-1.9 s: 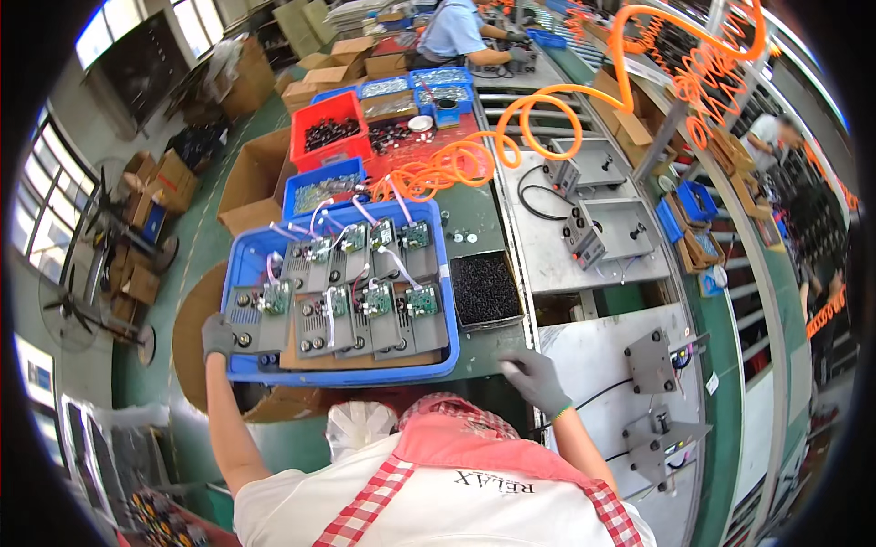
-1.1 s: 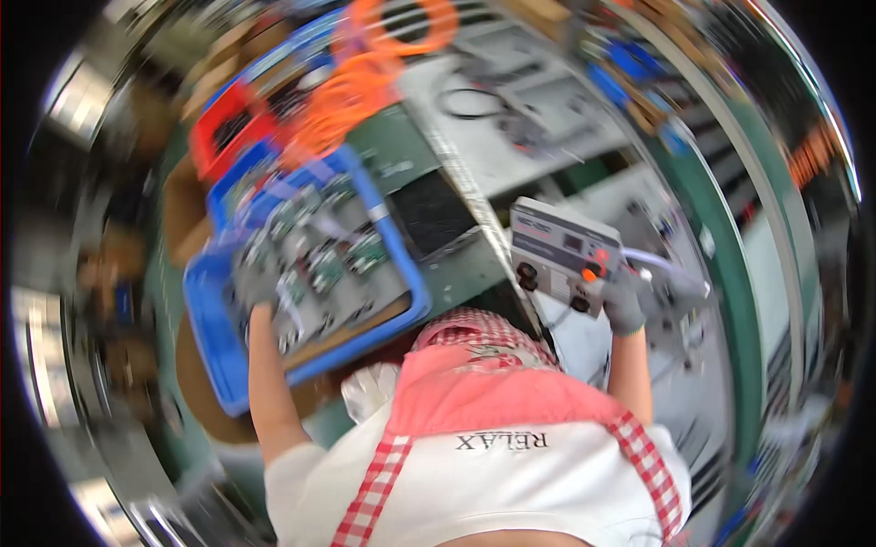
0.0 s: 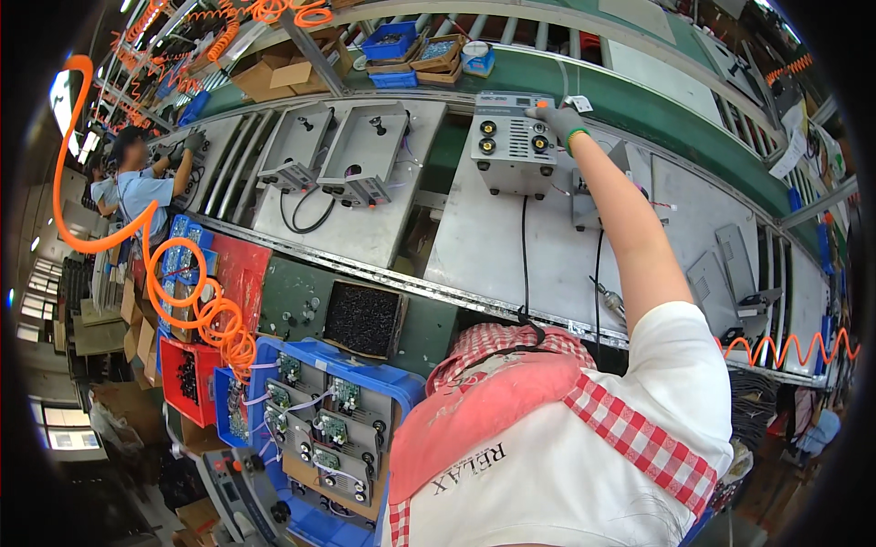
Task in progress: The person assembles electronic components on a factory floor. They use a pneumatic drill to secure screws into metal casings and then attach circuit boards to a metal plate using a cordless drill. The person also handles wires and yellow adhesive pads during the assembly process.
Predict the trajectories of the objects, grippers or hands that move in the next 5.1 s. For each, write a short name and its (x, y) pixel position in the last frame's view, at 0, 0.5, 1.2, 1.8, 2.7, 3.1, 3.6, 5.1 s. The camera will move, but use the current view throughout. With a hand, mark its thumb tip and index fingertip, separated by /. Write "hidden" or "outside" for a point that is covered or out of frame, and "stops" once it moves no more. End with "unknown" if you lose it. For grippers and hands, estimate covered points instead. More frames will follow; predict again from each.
gray welder front panel with orange knob: (515, 131) (517, 129) (517, 129) (517, 129) (514, 163) stops
gray welder front panel with orange knob: (244, 495) (428, 348) (624, 194) (611, 181) (635, 167) stops
gray metal chassis with power cord: (515, 176) (515, 176) (515, 176) (515, 176) (480, 187) (487, 201) stops
silver pneumatic screwdriver: (612, 302) (612, 302) (612, 302) (612, 302) (616, 306) (617, 301) (618, 299) (768, 262)
left hand: (237, 514)/(234, 514) (412, 379)/(389, 359) (613, 208)/(596, 197) (597, 184)/(577, 179) (490, 185)/(494, 185) (415, 276)/(402, 273) (397, 308)/(383, 300) (339, 267)/(344, 264)
right hand: (527, 111)/(544, 118) (566, 216)/(557, 185) (670, 193)/(675, 176) (647, 175)/(653, 163) (634, 294)/(630, 298) (636, 278)/(635, 281) (646, 276)/(647, 278) (773, 281)/(779, 252)

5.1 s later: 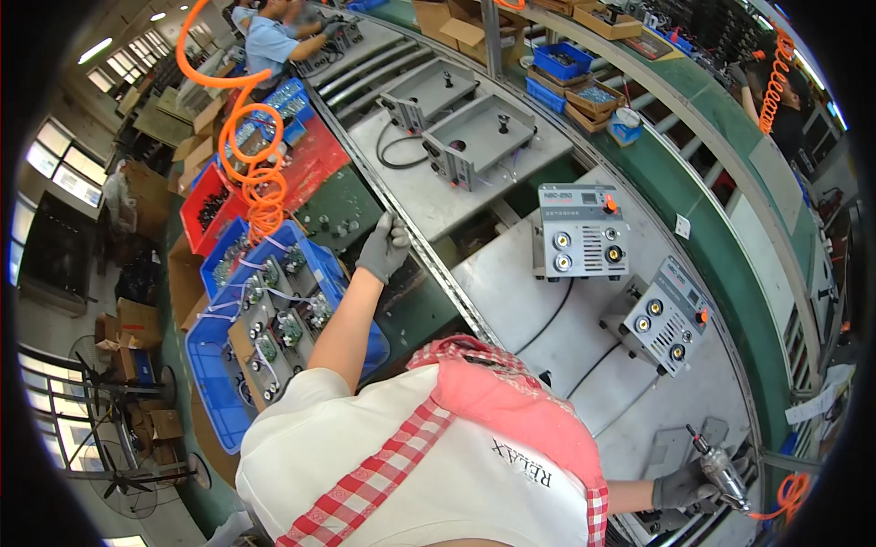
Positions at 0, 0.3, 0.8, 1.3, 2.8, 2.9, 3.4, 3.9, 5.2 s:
silver pneumatic screwdriver: (721, 473) (719, 446) (620, 244) (620, 215) (625, 186) (627, 187) (629, 188) (633, 194) (620, 166)
left hand: (387, 216)/(393, 216) (517, 224)/(528, 221) (570, 238)/(568, 267) (568, 232)/(572, 257) (578, 214)/(578, 196) (576, 217)/(577, 196) (584, 200)/(581, 200) (588, 209)/(586, 204) (567, 165)/(564, 171)
right hand: (714, 492)/(739, 472) (719, 493)/(774, 472) (662, 298)/(755, 333) (650, 274)/(727, 293) (634, 235)/(659, 212) (635, 235)/(659, 212) (637, 233)/(660, 214) (640, 239)/(662, 219) (633, 216)/(673, 185)

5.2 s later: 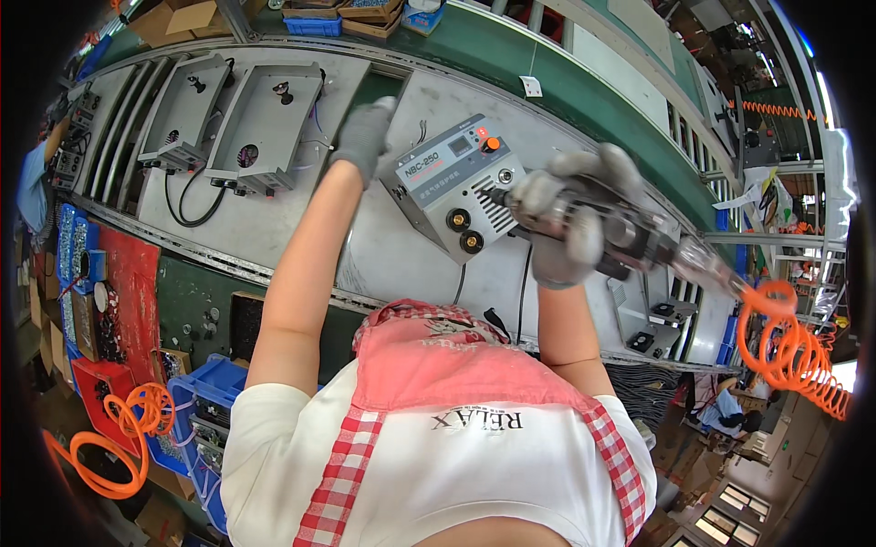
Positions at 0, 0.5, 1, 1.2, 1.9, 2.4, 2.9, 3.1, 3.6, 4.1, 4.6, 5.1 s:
gray welder front panel with orange knob: (593, 191) (593, 191) (593, 191) (593, 191) (588, 217) (589, 214) (585, 209) (590, 215) stops
gray metal chassis with power cord: hidden hidden hidden hidden (543, 186) (541, 187) (540, 185) (569, 252) stops
silver pneumatic screwdriver: (602, 230) (699, 346) (704, 333) (696, 310) (680, 263) (674, 256) (671, 235) (678, 234) (627, 344) (578, 333) (520, 348) (505, 339)
left hand: (394, 108)/(392, 113) (550, 203)/(562, 219) (590, 222)/(598, 238) (581, 222)/(592, 235) (551, 217)/(546, 213) (557, 207)/(565, 216) (557, 200)/(564, 211) (538, 199)/(543, 209) (626, 315)/(624, 309) (572, 322)/(564, 328) (448, 282)/(458, 278) (443, 289)/(456, 285)
right hand: (580, 219)/(616, 148) (716, 364)/(745, 322) (710, 344)/(726, 302) (702, 314)/(713, 280) (678, 258)/(692, 235) (654, 237)/(673, 218) (651, 213)/(666, 199) (661, 215)/(685, 197) (613, 340)/(637, 316) (591, 370)/(568, 348) (529, 373)/(518, 357) (512, 366)/(506, 349)

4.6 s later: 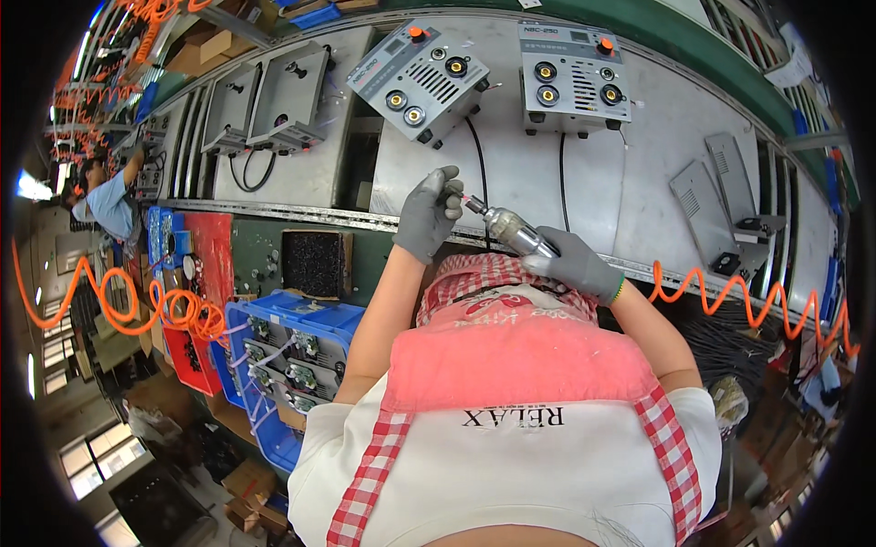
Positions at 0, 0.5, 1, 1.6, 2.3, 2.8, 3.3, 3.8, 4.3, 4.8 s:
gray welder front panel with orange knob: (418, 79) (418, 79) (418, 79) (414, 79) (411, 75) (393, 84) stops
gray metal chassis with power cord: (452, 120) (452, 120) (452, 120) (445, 121) (448, 114) (427, 123) (427, 123) (427, 123) (426, 120) (431, 115)
silver pneumatic screwdriver: (520, 235) (502, 227) (495, 211) (489, 194) (477, 187) (498, 212) (504, 209) (508, 175) (504, 162) (503, 164)
left hand: (436, 174)/(451, 171) (423, 178)/(442, 175) (425, 159)/(439, 160) (375, 116)/(392, 101) (375, 111)/(387, 92) (410, 159)/(419, 159) (435, 143)/(452, 151) (450, 130)/(443, 154) (467, 48)/(439, 58) (463, 45)/(434, 56)
right hand: (529, 264)/(529, 252) (506, 254)/(514, 244) (496, 237)/(505, 230) (488, 220)/(499, 212) (475, 214)/(486, 206) (499, 242)/(506, 225) (506, 237)/(513, 229) (508, 200)/(514, 193) (504, 187)/(514, 187) (499, 187)/(511, 182)

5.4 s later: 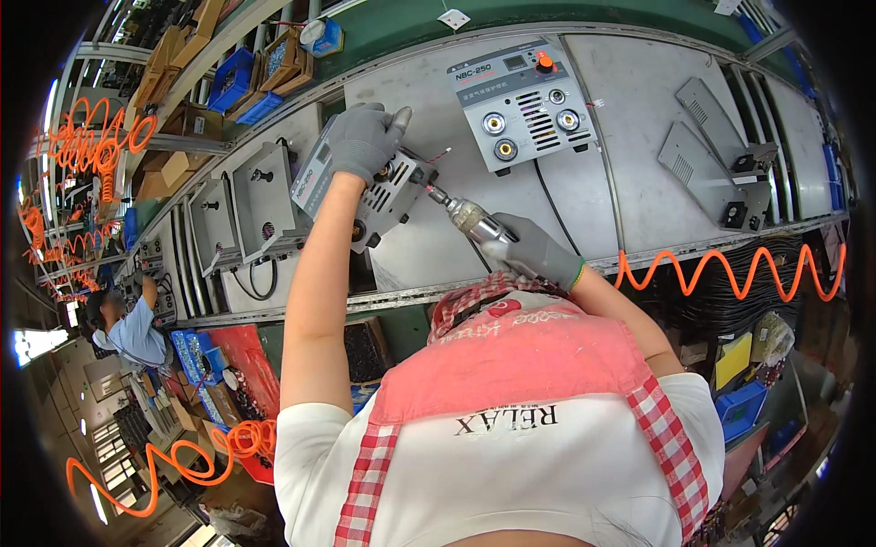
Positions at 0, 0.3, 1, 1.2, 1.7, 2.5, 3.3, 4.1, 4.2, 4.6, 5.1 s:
silver pneumatic screwdriver: (482, 227) (520, 245) (551, 279) (553, 278) (554, 279) (542, 254) (537, 240) (573, 272) (577, 272) (586, 274) (598, 270)
left hand: (401, 110)/(383, 125) (357, 99)/(362, 88) (490, 184)/(506, 183) (492, 184)/(503, 180) (493, 185)/(507, 173) (467, 174)/(479, 175) (487, 145)/(490, 160) (521, 184)/(528, 189) (527, 179)/(534, 185) (539, 183)/(542, 193) (554, 186)/(558, 193)
right hand: (486, 247)/(489, 244) (524, 281)/(525, 254) (548, 317)/(550, 287) (550, 315)/(555, 287) (549, 312)/(556, 294) (538, 282)/(540, 265) (532, 263)/(532, 247) (573, 306)/(572, 280) (576, 308)/(575, 281) (588, 307)/(585, 280) (602, 302)/(593, 278)

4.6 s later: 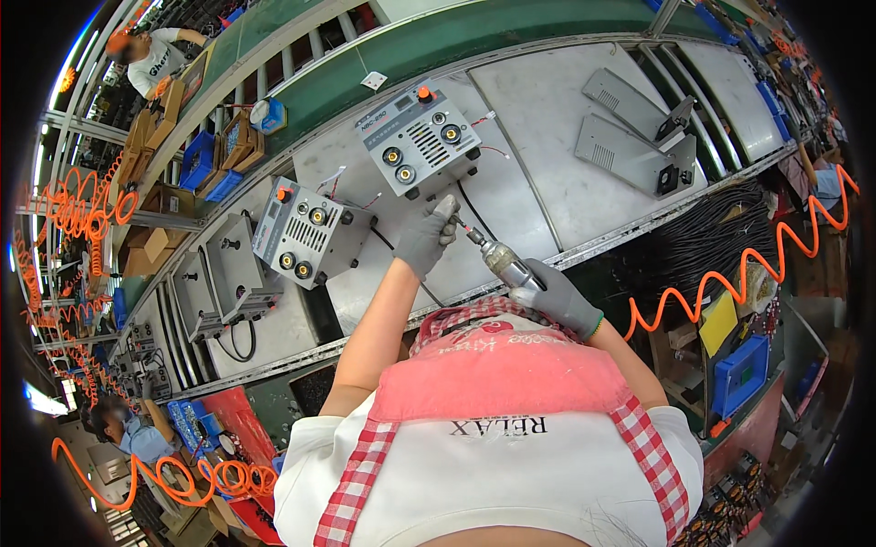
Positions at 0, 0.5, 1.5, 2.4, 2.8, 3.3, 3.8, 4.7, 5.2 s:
gray metal chassis with power cord: (445, 178) (445, 178) (438, 182) (445, 181) (433, 181) (420, 180) (420, 180) (420, 180) (398, 180)
silver pneumatic screwdriver: (508, 267) (523, 255) (524, 198) (506, 193) (565, 231) (597, 257) hidden hidden (600, 266)
left hand: (450, 200)/(457, 208) (458, 196)/(466, 203) (481, 115)/(460, 121) (481, 113)/(461, 118) (506, 125)/(492, 120) (410, 290)/(416, 286) (350, 381)/(349, 374) (311, 411)/(302, 410) (289, 346)/(283, 343)
right hand: (514, 295)/(512, 274) (525, 286)/(519, 270) (524, 240)/(522, 231) (510, 229)/(511, 227) (597, 263)/(581, 228) (615, 248)/(626, 252) (605, 242)/(614, 239) (409, 261)/(403, 250) (414, 188)/(414, 179)

